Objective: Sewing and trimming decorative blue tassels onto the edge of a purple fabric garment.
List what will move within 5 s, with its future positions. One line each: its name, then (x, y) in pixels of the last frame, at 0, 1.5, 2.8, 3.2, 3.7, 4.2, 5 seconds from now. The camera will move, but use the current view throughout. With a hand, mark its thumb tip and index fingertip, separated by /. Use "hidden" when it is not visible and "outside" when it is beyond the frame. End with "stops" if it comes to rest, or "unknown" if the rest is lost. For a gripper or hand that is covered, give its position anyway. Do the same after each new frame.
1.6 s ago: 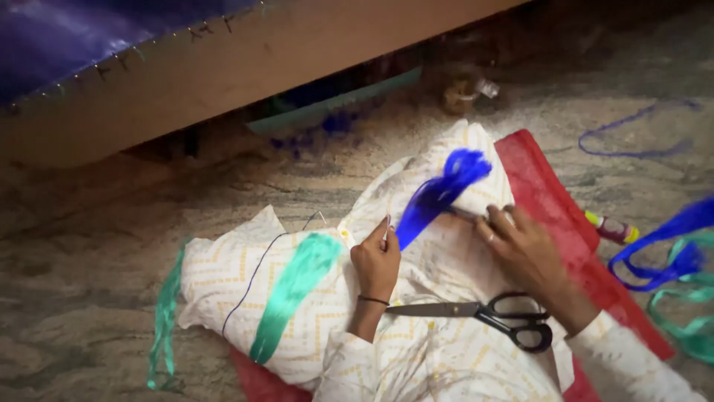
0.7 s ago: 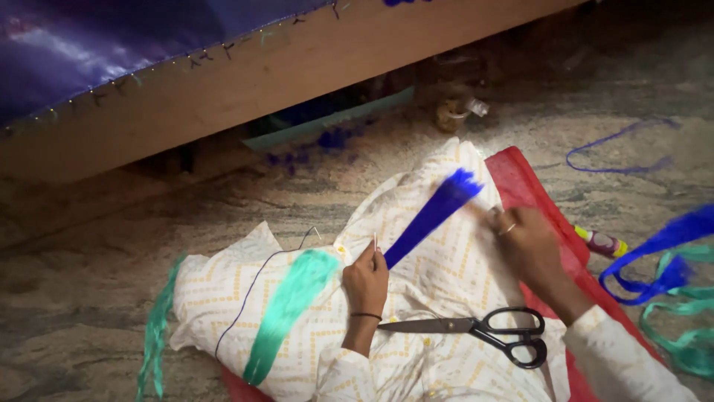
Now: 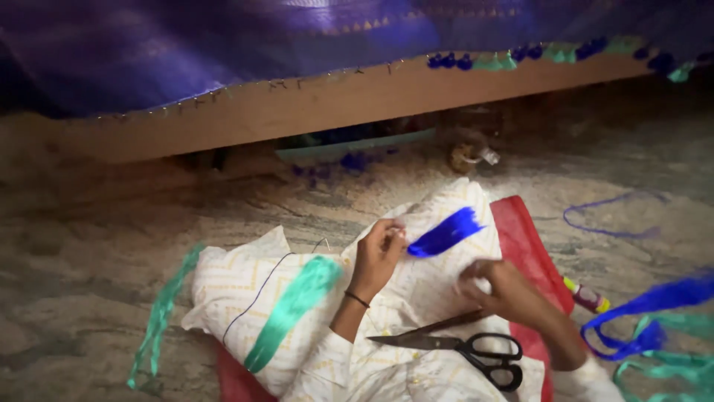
blue silk thread bundle: (444, 234) hidden (403, 195) (405, 165) (415, 196) (401, 176) (410, 181)
metal sewing needle: (395, 231) (413, 133) (409, 135) (411, 128) (413, 134) (413, 134) (391, 129)
left hand: (402, 233)/(403, 228) (375, 131)/(375, 129) (375, 135)/(371, 136) stops
right hand: (462, 289)/(462, 284) (399, 130)/(397, 122) (395, 127)/(393, 125) (397, 126)/(393, 118) (396, 131)/(390, 123) (395, 130)/(392, 123) (392, 129)/(386, 119)

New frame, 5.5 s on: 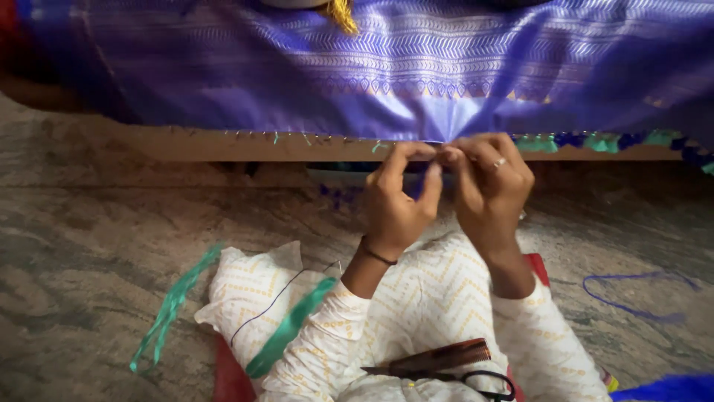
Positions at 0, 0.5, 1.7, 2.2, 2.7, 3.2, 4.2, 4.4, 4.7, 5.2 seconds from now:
blue silk thread bundle: (418, 185) (451, 215) (431, 235) (447, 144) (481, 87) (502, 139) (430, 169) (430, 170) (446, 185) (462, 212)
metal sewing needle: (448, 147) (457, 127) (457, 138) hidden hidden hidden hidden hidden hidden hidden
left hand: (431, 163)/(430, 152) (452, 151)/(460, 141) (445, 158)/(465, 148) (439, 156)/(454, 162) (440, 164)/(457, 168) (443, 166)/(458, 157) (425, 160)/(413, 170) (422, 161)/(411, 153) (433, 146)/(439, 162) (439, 154)/(452, 154)
right hand: (449, 152)/(448, 143) (472, 133)/(469, 126) (488, 134)/(483, 133) (477, 93)/(465, 96) unknown

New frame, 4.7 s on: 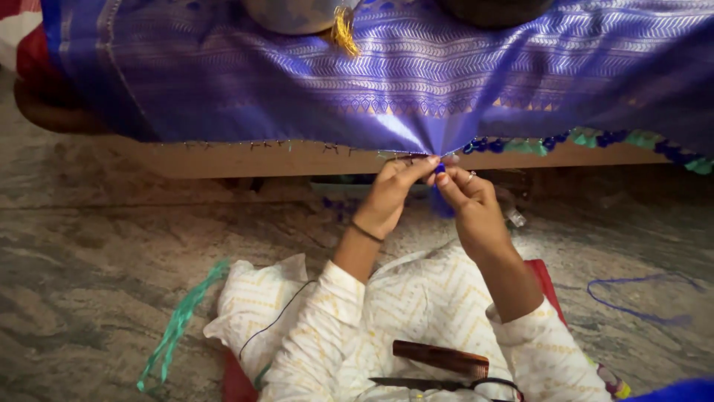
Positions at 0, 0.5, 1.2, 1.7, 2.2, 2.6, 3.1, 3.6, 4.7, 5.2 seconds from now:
blue silk thread bundle: (441, 195) (457, 220) (438, 176) (443, 167) (433, 195) (434, 186) (432, 187) (434, 199) (424, 211) (420, 169)
brown comb: (440, 358) (440, 358) (440, 358) (440, 358) (436, 355) (512, 217) (501, 198) (480, 224) (439, 365) (439, 365)
left hand: (427, 160)/(433, 175) (432, 167)/(445, 167) (434, 171)/(443, 165) (431, 157)/(436, 169) (442, 160)/(454, 164) (437, 153)/(446, 158) (435, 156)/(447, 161) (438, 164)/(450, 169) (440, 173)/(447, 172) (436, 177)/(440, 176)
right hand: (443, 177)/(433, 182) (472, 210)/(447, 218) (449, 193)/(441, 175) (442, 176)/(433, 183) (456, 370)/(446, 347) (506, 218)/(490, 196) (514, 221)/(502, 207) (487, 221)/(474, 209) (438, 183)/(426, 177) (444, 98)/(443, 84)

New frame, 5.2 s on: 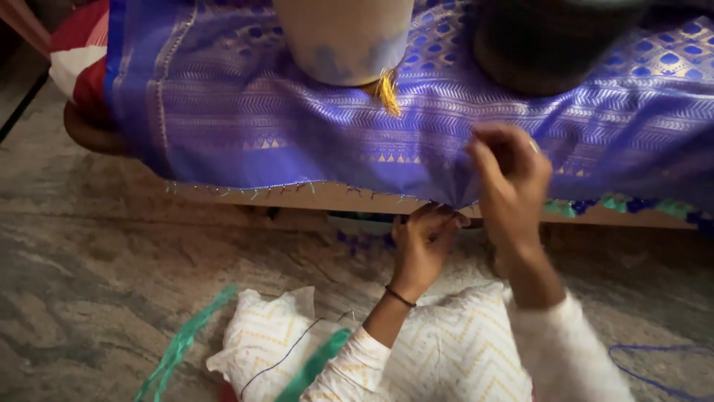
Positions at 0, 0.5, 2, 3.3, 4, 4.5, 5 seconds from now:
blue silk thread bundle: (444, 209) (448, 210) hidden (465, 222) (459, 248) (460, 225) (455, 237)
thin gold thread strand: hidden (398, 92) (422, 152) hidden hidden (471, 205) (480, 215)
left hand: (460, 219)/(464, 218) (462, 220)/(463, 220) (450, 220)/(449, 227) (469, 213)/(471, 214) (466, 214)/(465, 213) (463, 210)/(463, 210) (459, 208)/(461, 204)
right hand: (475, 143)/(475, 131) (406, 91)/(405, 83) (446, 182)/(438, 177) unknown

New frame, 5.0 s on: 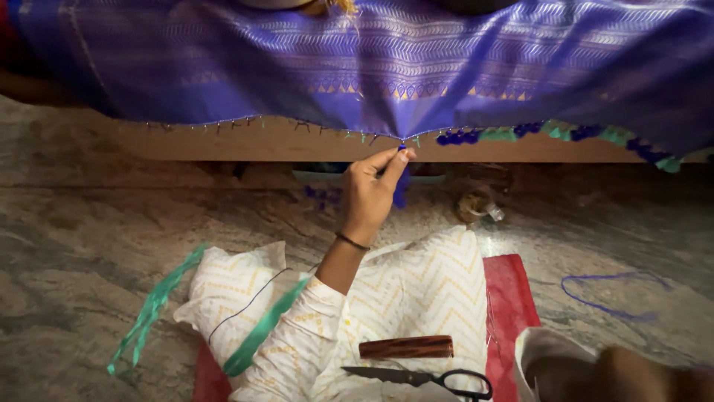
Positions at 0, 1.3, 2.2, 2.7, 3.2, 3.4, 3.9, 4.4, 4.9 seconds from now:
blue silk thread bundle: (402, 184) (382, 192) (386, 196) (390, 176) (377, 194) (397, 164) (380, 188) (397, 160) (393, 170)
thin gold thread strand: (404, 151) (371, 148) (375, 148) (411, 167) (366, 145) (397, 157) (382, 149) (397, 157) (403, 154)
left hand: (403, 153)/(407, 150) (391, 170)/(393, 165) (394, 171)/(393, 163) (397, 172)/(402, 169) (388, 171)/(391, 165) (397, 166)/(404, 164) (395, 164)/(396, 157) (396, 165)/(402, 165) (405, 162)/(400, 158)
right hand: outside/(569, 398) (381, 151)/(381, 145) (383, 155)/(377, 145) (446, 187)/(437, 172) (387, 153)/(373, 139) (410, 167)/(405, 153) (395, 147)/(383, 141) (407, 168)/(403, 154) (420, 160)/(412, 149)

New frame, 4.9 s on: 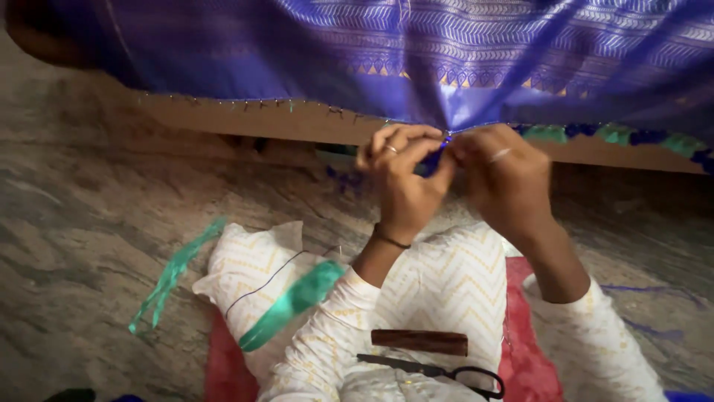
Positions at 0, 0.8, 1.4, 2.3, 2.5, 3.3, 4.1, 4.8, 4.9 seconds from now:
blue silk thread bundle: (433, 160) (430, 178) (435, 158) (443, 191) (448, 187) (469, 169) stops
left hand: (447, 152)/(442, 147) (446, 150)/(438, 156) (448, 158)/(429, 155) (453, 150)/(451, 144) (448, 151)/(445, 141) (438, 137)/(433, 141) (449, 144)/(445, 137) (442, 140)/(439, 139) (435, 135)/(432, 137)
right hand: (465, 151)/(459, 138) (472, 134)/(468, 137) (458, 138)/(454, 142) (468, 149)/(476, 148) (461, 154)/(460, 141) (470, 156)/(473, 154) (463, 143)/(462, 132) (485, 150)/(487, 145) (495, 142)/(497, 135)

